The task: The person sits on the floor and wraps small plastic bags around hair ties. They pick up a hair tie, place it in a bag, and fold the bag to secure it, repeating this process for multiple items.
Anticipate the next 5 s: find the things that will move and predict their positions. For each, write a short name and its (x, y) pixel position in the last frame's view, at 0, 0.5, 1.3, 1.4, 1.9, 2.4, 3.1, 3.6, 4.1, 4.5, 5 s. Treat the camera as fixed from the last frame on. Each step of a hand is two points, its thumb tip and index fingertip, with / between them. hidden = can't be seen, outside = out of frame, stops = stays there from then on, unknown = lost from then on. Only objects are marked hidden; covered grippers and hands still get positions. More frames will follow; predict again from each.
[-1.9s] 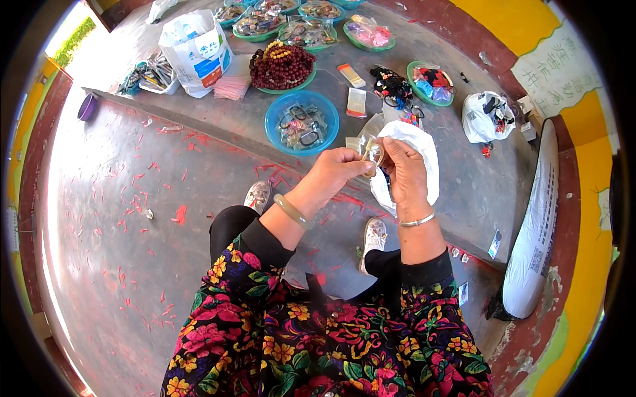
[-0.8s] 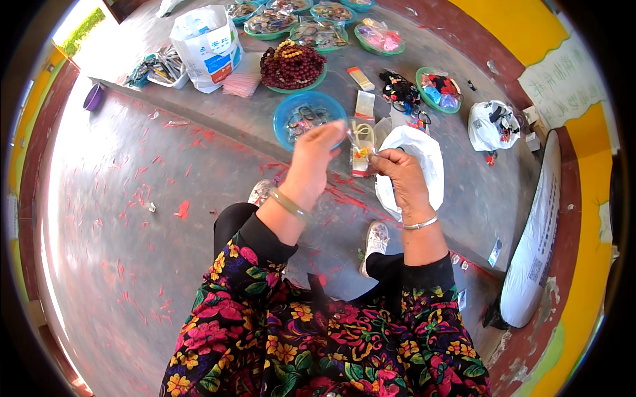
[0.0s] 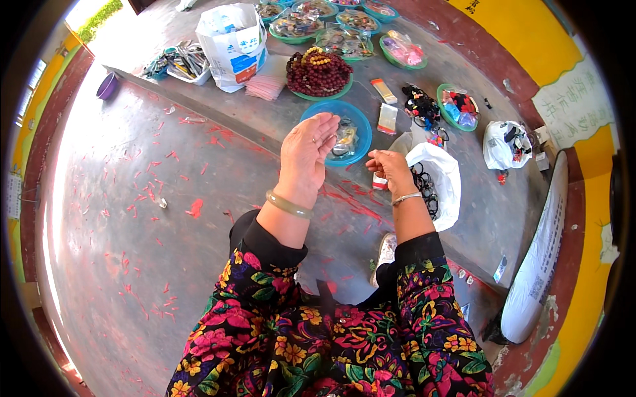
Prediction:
yellow hair tie in clear bag: (345, 142) (350, 129) (350, 129) (350, 129) (350, 129) (350, 129) hidden hidden hidden hidden hidden
stack of small red-edged plastic bags: (380, 180) (380, 180) (381, 162) (378, 161) (376, 164) (397, 181) (411, 183) (411, 183) (413, 189) (415, 191) (373, 197)
small clear bag with red strip: hidden hidden hidden hidden hidden hidden hidden hidden (417, 172) (425, 174) (460, 173)
left hand: (314, 117)/(326, 115) (310, 118)/(320, 120) (331, 130)/(341, 136) (327, 130)/(336, 137) (339, 127)/(349, 134) (394, 173)/(399, 171) (406, 173)/(409, 171) (414, 187)/(417, 170) (412, 198)/(417, 178) (409, 199)/(415, 179) (370, 200)/(371, 191)
right hand: (374, 150)/(370, 157) (411, 141)/(406, 145) (380, 175)/(384, 170) (379, 174)/(385, 168) (377, 164)/(382, 166) (397, 179)/(398, 174) (415, 173)/(421, 173) (422, 168)/(416, 166) (432, 166)/(426, 163) (452, 164)/(447, 160) (484, 169)/(479, 165)

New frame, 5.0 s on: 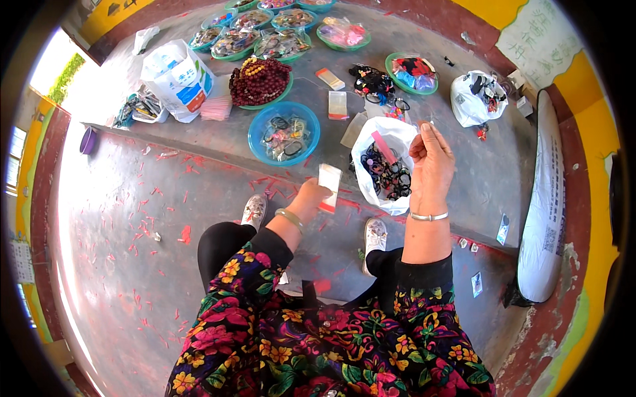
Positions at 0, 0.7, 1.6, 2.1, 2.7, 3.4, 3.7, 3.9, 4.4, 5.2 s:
stack of small red-edged plastic bags: (328, 188) (337, 153) (331, 154) stops
small clear bag with red strip: (399, 139) (376, 149) (342, 146) (341, 149) (342, 152) (335, 150) (337, 155) (326, 151) (341, 165) (342, 184)
left hand: (329, 191)/(331, 182) (337, 153)/(341, 152) (335, 154)/(339, 153) (333, 155)/(339, 154) (334, 157)/(340, 154) (314, 142)/(329, 136) (321, 152)/(332, 144) (318, 149)/(324, 144) (332, 169)/(335, 165) (333, 185)/(337, 184)
right hand: (427, 126)/(421, 124) (408, 131)/(402, 129) (353, 158)/(349, 152) (350, 165)/(349, 164) (349, 164)/(350, 165) (356, 151)/(359, 149) (353, 155)/(353, 148) (349, 162)/(350, 142) (355, 175)/(357, 171) (350, 195)/(350, 189)

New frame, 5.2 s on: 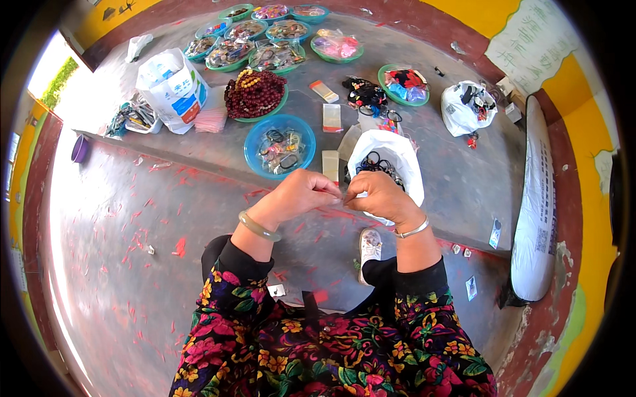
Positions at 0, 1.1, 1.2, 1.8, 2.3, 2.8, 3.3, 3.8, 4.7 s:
small clear bag with red strip: (343, 197) (337, 186) (337, 186) (339, 189) (335, 188) (333, 185) (325, 191) (326, 191) (332, 195)
left hand: (334, 198)/(338, 197) (328, 184)/(330, 185) (325, 182)/(328, 183) (325, 187)/(329, 187) (322, 184)/(325, 184) (321, 181)/(323, 181) (322, 196)/(321, 191) (322, 189)/(322, 187) (325, 192)/(326, 193)
right hand: (351, 207)/(350, 201) (350, 196)/(349, 193) (349, 194)/(349, 191) (351, 196)/(354, 194) (351, 191)/(352, 189) (350, 187)/(350, 177) (334, 200)/(331, 194) (337, 201)/(339, 203) (339, 204)/(339, 206)

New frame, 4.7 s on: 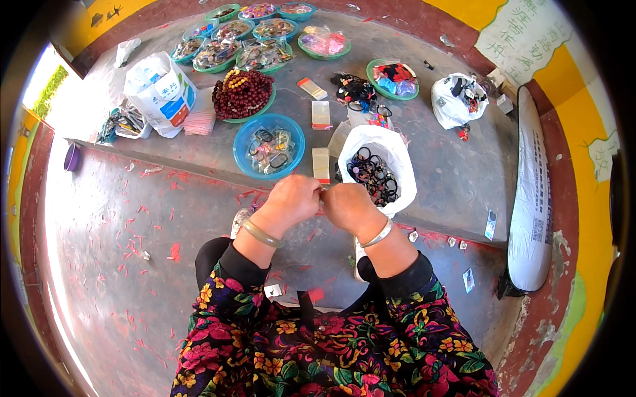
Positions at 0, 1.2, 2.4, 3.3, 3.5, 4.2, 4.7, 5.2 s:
small clear bag with red strip: (322, 193) (330, 178) (320, 161) (321, 171) (324, 172) (348, 151) (323, 169) (322, 174)
left hand: (315, 190)/(316, 191) (326, 180)/(322, 172) (310, 164)/(317, 160) (314, 161)/(322, 158) (315, 162)/(324, 159) (296, 148)/(305, 142) (317, 170)/(321, 159) (310, 174)/(318, 169)
right hand: (330, 201)/(330, 204) (330, 190)/(330, 191) (341, 161)/(325, 162) (332, 175)/(320, 175) (333, 175)/(322, 177) (344, 160)/(338, 156) (333, 182)/(331, 175) (327, 186)/(328, 186)

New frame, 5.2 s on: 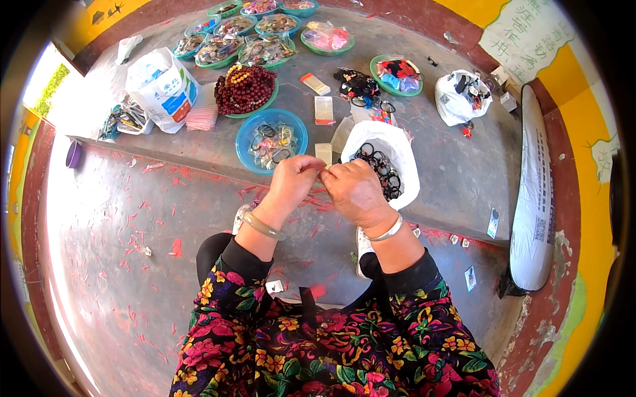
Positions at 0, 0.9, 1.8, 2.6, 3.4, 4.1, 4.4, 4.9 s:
small clear bag with red strip: (325, 170) (323, 169) (326, 168) (316, 166) (319, 168) (328, 167) (336, 169) (340, 181)
dark hair tie with pink ornament: hidden hidden hidden hidden (368, 168) (382, 167) (391, 159) (356, 169)
left hand: (313, 170)/(321, 164) (315, 169)/(317, 162) (317, 169)/(320, 164) (311, 166)/(316, 166) (312, 166)/(316, 166) (322, 167)/(327, 167) (329, 169)/(335, 166) (337, 179)/(347, 175)
right hand: (330, 182)/(331, 181) (328, 173)/(331, 170) (335, 167)/(338, 168) (379, 178)/(377, 174) (370, 174)/(373, 171) (386, 163)/(386, 164) (392, 150)/(391, 151) (362, 158)/(359, 162)

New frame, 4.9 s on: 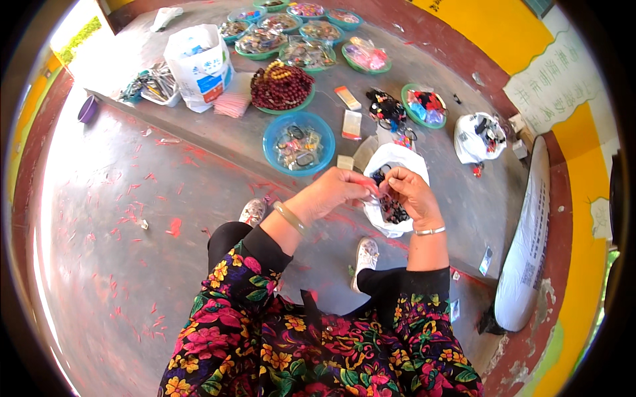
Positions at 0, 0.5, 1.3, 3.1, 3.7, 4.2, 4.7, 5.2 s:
small clear bag with red strip: (370, 195) (366, 189) (362, 181) (369, 190) (368, 193) (371, 181) stops
dark hair tie with pink ornament: (385, 187) (375, 192) (363, 184) (369, 192) (369, 195) (373, 179) stops
left hand: (369, 192)/(376, 190) (363, 190)/(368, 191) (359, 179)/(363, 182) (357, 189)/(361, 190) (366, 194)/(373, 197) (368, 194)/(373, 188) (363, 196)/(365, 184) (365, 198)/(366, 192)
right hand: (392, 177)/(388, 181) (371, 203)/(363, 173) (373, 183)/(370, 180) (370, 191)/(368, 189) (373, 196)/(366, 196) (385, 183)/(380, 174) (376, 195)/(369, 187) (373, 195)/(365, 190)

